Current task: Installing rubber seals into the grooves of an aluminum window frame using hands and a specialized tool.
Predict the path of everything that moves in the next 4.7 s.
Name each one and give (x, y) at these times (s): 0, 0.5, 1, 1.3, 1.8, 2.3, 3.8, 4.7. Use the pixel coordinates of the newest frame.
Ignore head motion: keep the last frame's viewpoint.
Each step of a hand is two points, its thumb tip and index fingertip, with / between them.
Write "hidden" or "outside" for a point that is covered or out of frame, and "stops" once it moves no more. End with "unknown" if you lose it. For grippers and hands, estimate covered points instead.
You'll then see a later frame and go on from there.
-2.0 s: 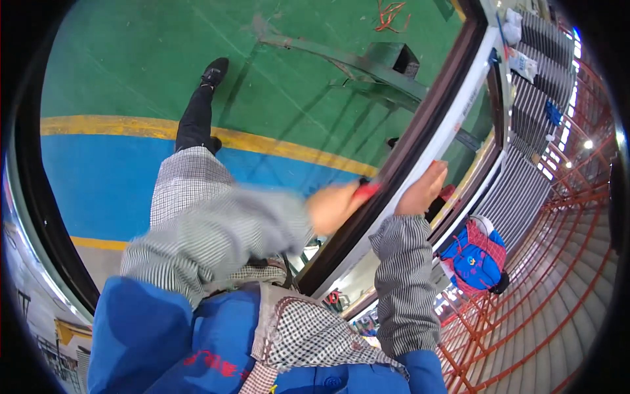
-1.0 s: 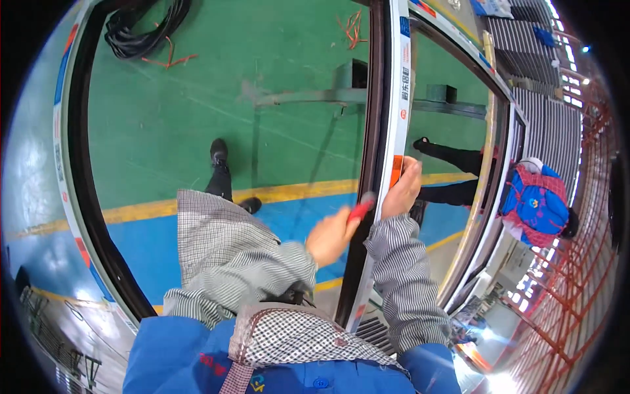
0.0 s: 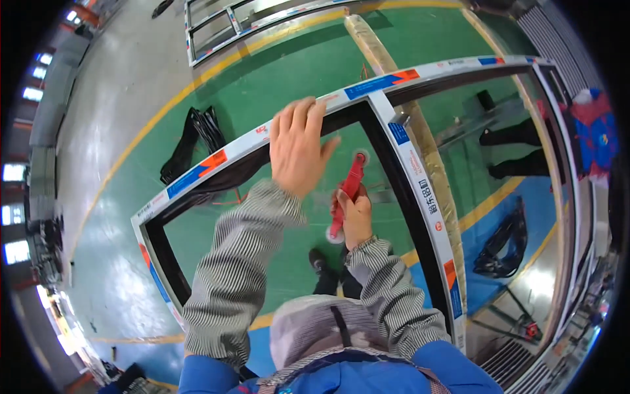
red seal roller tool: (348, 195) (336, 184) (255, 186) (321, 148) (280, 175) (255, 194) (247, 215) (254, 189)
left hand: (334, 141)/(322, 107) (332, 112)/(326, 91) (264, 135)/(254, 114) (268, 131)/(255, 110) (218, 190)/(199, 149) (218, 176)/(205, 158) (217, 178)/(206, 152) (221, 164)/(202, 155)
right hand: (334, 191)/(334, 186) (335, 169)/(330, 176) (262, 173)/(259, 168) (324, 129)/(316, 134) (283, 158)/(273, 166) (250, 178)/(250, 178) (244, 201)/(245, 197) (250, 173)/(251, 171)

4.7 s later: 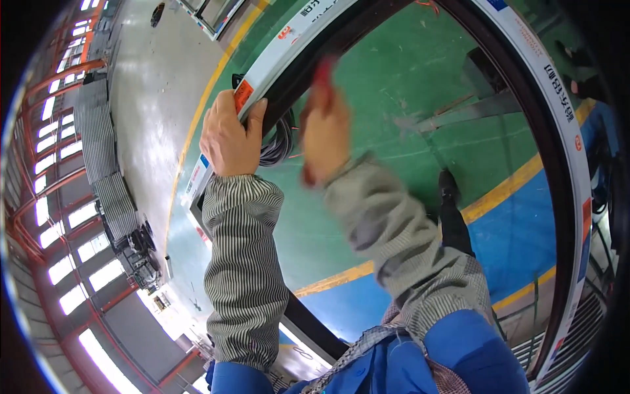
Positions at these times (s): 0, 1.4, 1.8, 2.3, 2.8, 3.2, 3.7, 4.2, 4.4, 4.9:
red seal roller tool: (316, 118) (295, 164) (286, 175) (318, 149) (344, 98) (399, 134) (474, 148) (393, 109) (342, 127) (252, 161)
left hand: (260, 102)/(233, 101) (231, 129)/(233, 105) (236, 117)/(240, 98) (238, 121)/(242, 105) (260, 92)/(265, 78) (235, 148)/(220, 125) (246, 140)/(224, 129) (387, 111)/(398, 93) (343, 120)/(353, 112) (242, 163)/(255, 146)
right hand: (303, 100)/(304, 98) (285, 122)/(288, 136) (279, 115)/(281, 135) (308, 95)/(310, 120) (355, 54)/(350, 71) (366, 104)/(365, 115) (441, 113)/(445, 134) (363, 74)/(350, 74) (241, 13)/(257, 13) (254, 13)/outside

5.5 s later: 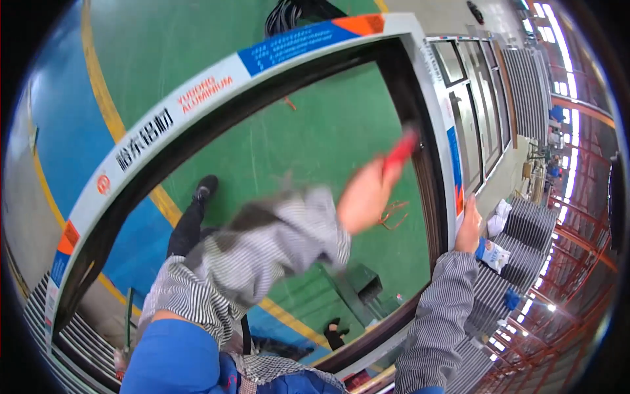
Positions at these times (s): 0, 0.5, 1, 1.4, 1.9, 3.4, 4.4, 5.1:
red seal roller tool: (382, 171) (355, 166) (267, 156) (252, 132) (216, 157) (227, 165) (104, 264) (74, 253)
left hand: (395, 143)/(395, 137) (367, 165)/(364, 169) (309, 50)/outside (302, 47)/outside (303, 48)/outside (307, 41)/outside (332, 8)/outside (41, 268)/(24, 237)
right hand: (471, 198)/(458, 202) (403, 215)/(438, 198) (267, 150)/(255, 149) (263, 112)/(246, 118) (218, 144)/(203, 149) (261, 117)/(230, 118) (101, 243)/(100, 237) (62, 254)/(74, 236)

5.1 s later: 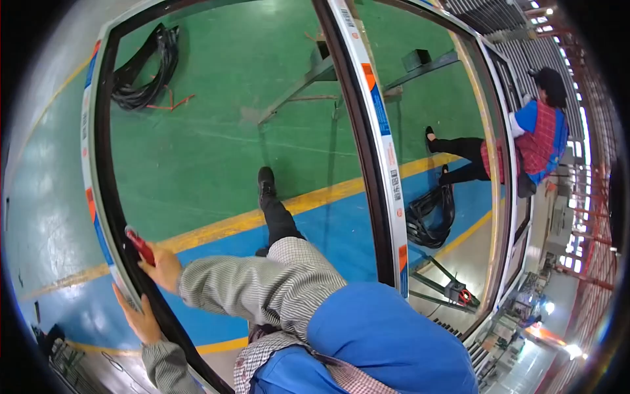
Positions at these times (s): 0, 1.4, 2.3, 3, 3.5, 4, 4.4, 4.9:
red seal roller tool: (152, 258) (152, 256) (160, 254) (180, 275) (155, 261) (154, 256) (133, 215) (128, 182)
left hand: (141, 300)/(114, 288) (149, 283)/(124, 273) (151, 276)/(116, 266) (141, 270)/(107, 254) (112, 200)/(88, 188) stops
right hand: (144, 267)/(142, 246) (146, 264)/(147, 253) (151, 265)/(151, 257) (170, 275)/(172, 273) (146, 260)/(154, 261) (146, 267)/(153, 268) (128, 234)/(132, 239) (117, 192)/(121, 198)

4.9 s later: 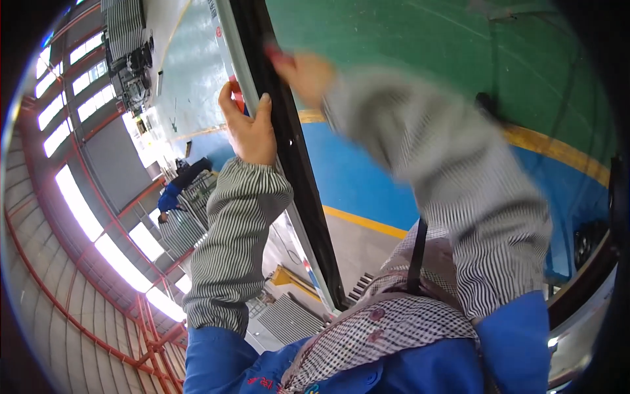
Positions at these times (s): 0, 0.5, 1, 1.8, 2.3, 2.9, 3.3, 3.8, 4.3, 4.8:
red seal roller tool: (293, 68) (334, 191) (325, 163) (313, 69) (307, 33) outside (315, 76) (238, 188) (350, 254) (338, 249)
left hand: (266, 97)/(233, 83) (263, 149)/(265, 130) (267, 148)/(269, 129) (272, 144)/(272, 126) (277, 147)/(272, 129) (281, 147)/(277, 127) (313, 178)/(277, 161) (254, 202)/(257, 180) (336, 255)/(341, 249) (324, 250)/(332, 247)
right hand: (276, 81)/(283, 86) (319, 194)/(333, 192) (305, 151)/(321, 152) (293, 82)/(308, 83) (281, 29)/(298, 31) outside/(300, 1) (265, 51)/(289, 65) (220, 199)/(240, 193) (324, 227)/(297, 237) (313, 235)/(297, 240)

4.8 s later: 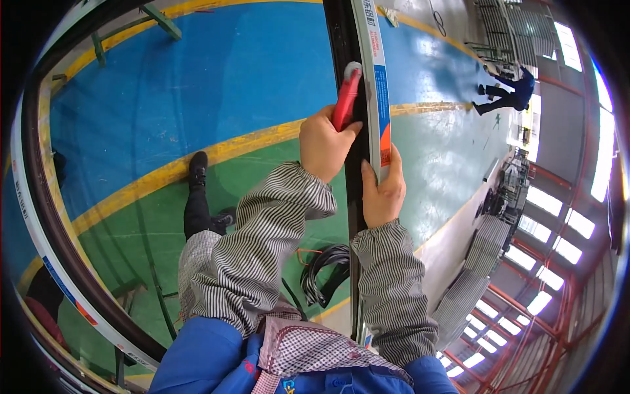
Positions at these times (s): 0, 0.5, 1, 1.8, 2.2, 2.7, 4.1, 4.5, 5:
red seal roller tool: (338, 118) (345, 117) (315, 120) (354, 195) (354, 247) (350, 165) (327, 8) (338, 262) (342, 253)
left hand: (358, 127)/(346, 120) (363, 125)/(351, 116) (333, 119)/(326, 109) (357, 232)/(351, 229) (361, 239)/(355, 236) (357, 177)/(350, 179) (340, 8)/(333, 19) (346, 255)/(338, 252) (350, 253)/(339, 249)
right hand: (367, 164)/(392, 146) (358, 165)/(403, 138) (363, 141)/(394, 131) (390, 138)/(395, 137) (381, 144)/(393, 140) (384, 150)/(391, 145) (380, 172)/(388, 159) (396, 152)/(388, 151) (401, 201)/(381, 204)

